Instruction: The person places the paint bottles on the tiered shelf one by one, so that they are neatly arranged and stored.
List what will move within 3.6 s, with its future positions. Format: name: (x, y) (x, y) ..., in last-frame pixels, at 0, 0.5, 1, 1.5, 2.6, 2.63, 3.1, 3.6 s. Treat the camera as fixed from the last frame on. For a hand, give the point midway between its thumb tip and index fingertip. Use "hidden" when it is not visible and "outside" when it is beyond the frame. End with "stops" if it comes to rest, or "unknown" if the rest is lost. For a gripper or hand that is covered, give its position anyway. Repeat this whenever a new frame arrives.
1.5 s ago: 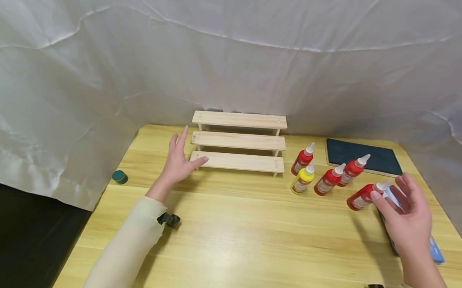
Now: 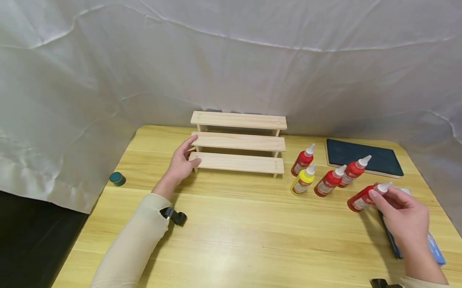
red paint bottle: (365, 198) (366, 199) (368, 193) (366, 179) (359, 146) (357, 146) (340, 127) (314, 109)
right hand: (377, 188) (379, 189) (384, 182) (383, 169) (376, 132) (375, 131) (355, 111) (329, 91)

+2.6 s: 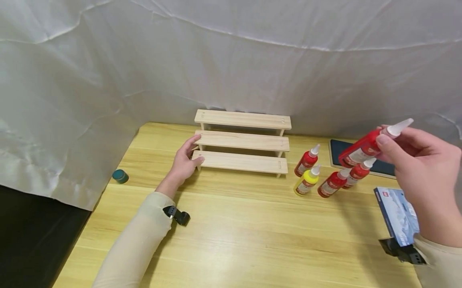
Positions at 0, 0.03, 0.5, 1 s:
red paint bottle: (367, 148) (365, 147) (349, 128) (323, 109)
right hand: (384, 134) (383, 133) (363, 112) (337, 91)

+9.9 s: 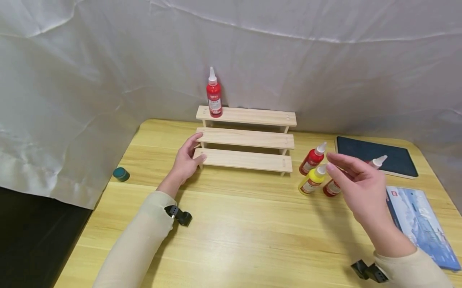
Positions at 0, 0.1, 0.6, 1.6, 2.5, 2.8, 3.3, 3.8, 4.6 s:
yellow paint bottle: (313, 180) (313, 180) (312, 180) (312, 181) (311, 180) (309, 176) (304, 163) (299, 140) (293, 105)
right hand: (331, 160) (328, 162) (324, 165) (319, 171) (321, 171) (319, 167) (316, 153) (313, 128) (304, 89)

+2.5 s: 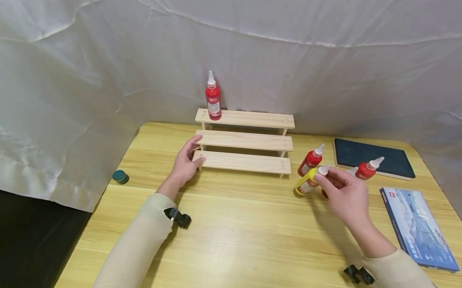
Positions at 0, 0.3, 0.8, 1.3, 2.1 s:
yellow paint bottle: (309, 182) (307, 177) (302, 164) (297, 142) (291, 107)
right hand: (319, 172) (317, 168) (314, 155) (311, 130) (302, 92)

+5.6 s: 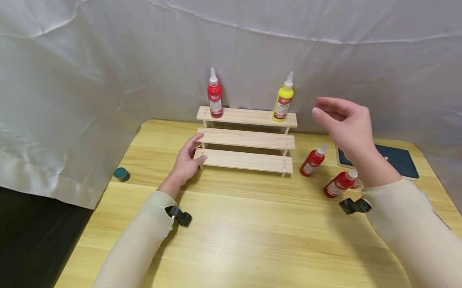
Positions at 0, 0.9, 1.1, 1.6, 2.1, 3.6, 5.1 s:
red paint bottle: (340, 183) (340, 183) (340, 183) (340, 183) (339, 184) (326, 185) (269, 143)
right hand: (316, 106) (361, 144) (364, 152) (357, 169) (350, 174) (336, 174) (278, 129)

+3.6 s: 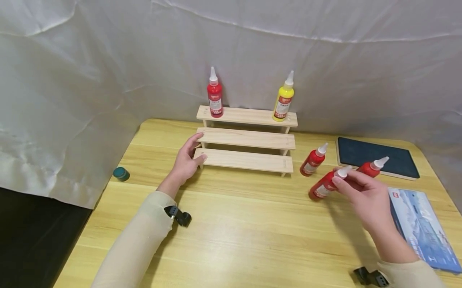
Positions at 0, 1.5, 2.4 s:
red paint bottle: (326, 185) (270, 143) (235, 121)
right hand: (337, 174) (278, 129) (240, 108)

